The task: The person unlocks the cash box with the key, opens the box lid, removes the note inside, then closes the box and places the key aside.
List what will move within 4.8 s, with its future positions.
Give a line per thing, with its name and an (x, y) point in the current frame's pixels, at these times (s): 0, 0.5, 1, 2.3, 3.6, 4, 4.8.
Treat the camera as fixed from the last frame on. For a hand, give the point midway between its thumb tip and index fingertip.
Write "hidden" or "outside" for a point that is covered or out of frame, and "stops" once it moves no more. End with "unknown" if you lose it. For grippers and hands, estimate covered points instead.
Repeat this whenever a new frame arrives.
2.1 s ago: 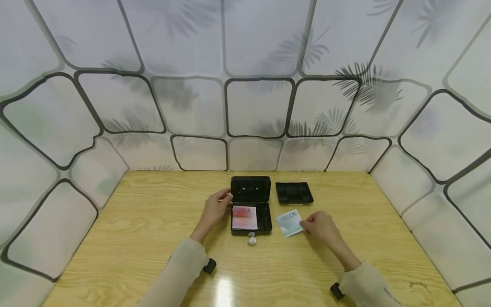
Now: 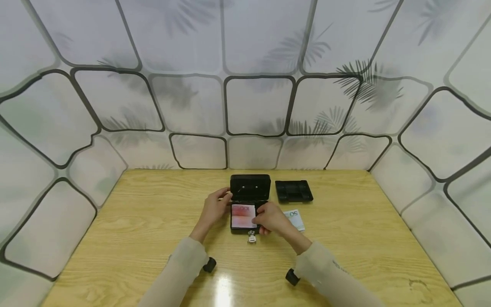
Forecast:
pink 100 banknote: (244, 216) (244, 216) (244, 215) (269, 201) (322, 218) (316, 221) (315, 221)
right hand: (252, 219) (251, 216) (254, 219) (282, 207) (333, 220) (327, 225) (324, 223)

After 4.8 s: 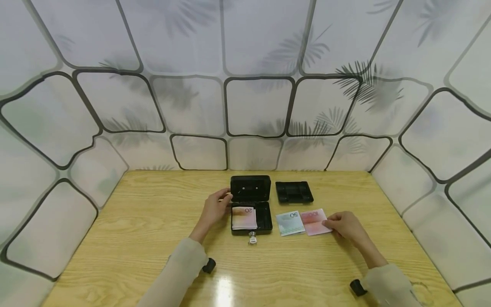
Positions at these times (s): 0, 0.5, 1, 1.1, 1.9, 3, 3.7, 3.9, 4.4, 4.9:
orange-pink 20 banknote: (244, 218) (244, 218) (244, 218) (244, 218) (244, 218) (243, 216) (244, 215) (245, 214) (251, 205) (266, 199)
right hand: (324, 224) (324, 216) (286, 209) (280, 209) (253, 220) (250, 220) (252, 218) (254, 217) (258, 209) (274, 204)

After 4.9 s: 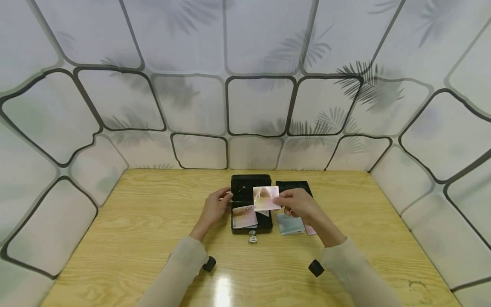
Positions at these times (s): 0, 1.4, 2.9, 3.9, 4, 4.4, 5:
orange-pink 20 banknote: (266, 198) (345, 202) (342, 218) stops
right hand: (275, 203) (351, 205) (350, 218) (313, 206) (308, 206) (288, 206) (263, 208)

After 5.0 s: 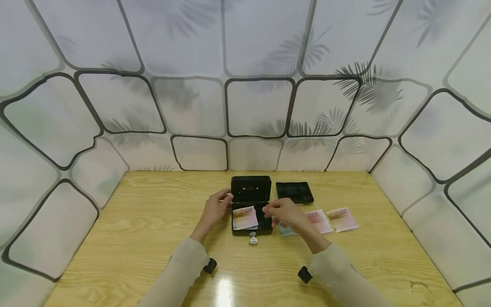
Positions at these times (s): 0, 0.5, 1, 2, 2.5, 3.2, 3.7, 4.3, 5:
orange-pink 20 banknote: (245, 217) (245, 217) (245, 218) (243, 217) (244, 216) (249, 207) (264, 199) (295, 198) (312, 220)
right hand: (263, 209) (256, 214) (254, 219) (251, 219) (251, 218) (257, 210) (273, 204) (304, 203) (322, 225)

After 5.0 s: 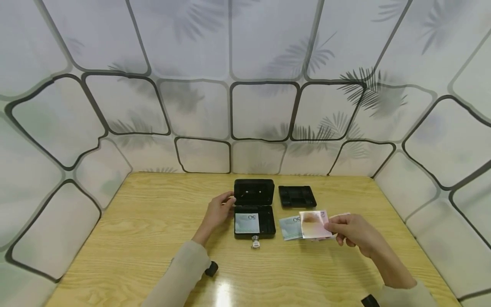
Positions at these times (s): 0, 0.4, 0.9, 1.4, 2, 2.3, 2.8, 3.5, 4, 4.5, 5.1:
orange-pink 20 banknote: (315, 224) (311, 242) (305, 254) (301, 258) stops
right hand: (326, 229) (321, 244) (313, 256) (310, 259) (310, 261) (315, 254) (303, 223) (261, 214) (257, 218) (256, 216) (251, 222)

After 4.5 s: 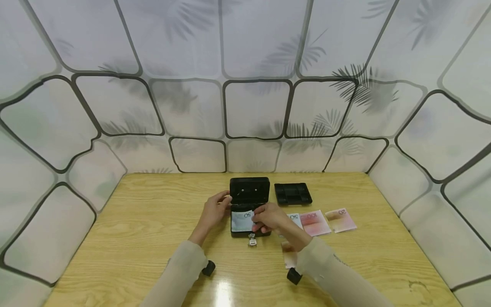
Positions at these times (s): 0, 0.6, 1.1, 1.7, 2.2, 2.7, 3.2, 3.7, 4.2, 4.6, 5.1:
blue-green 50 banknote: (243, 221) (243, 219) (244, 216) (247, 215) (249, 210) (266, 204) (302, 208) (330, 222) (336, 238) (330, 248) (327, 250)
right hand: (252, 215) (247, 220) (250, 216) (253, 216) (256, 211) (276, 208) (314, 212) (340, 224) (346, 240) (338, 250) (336, 254)

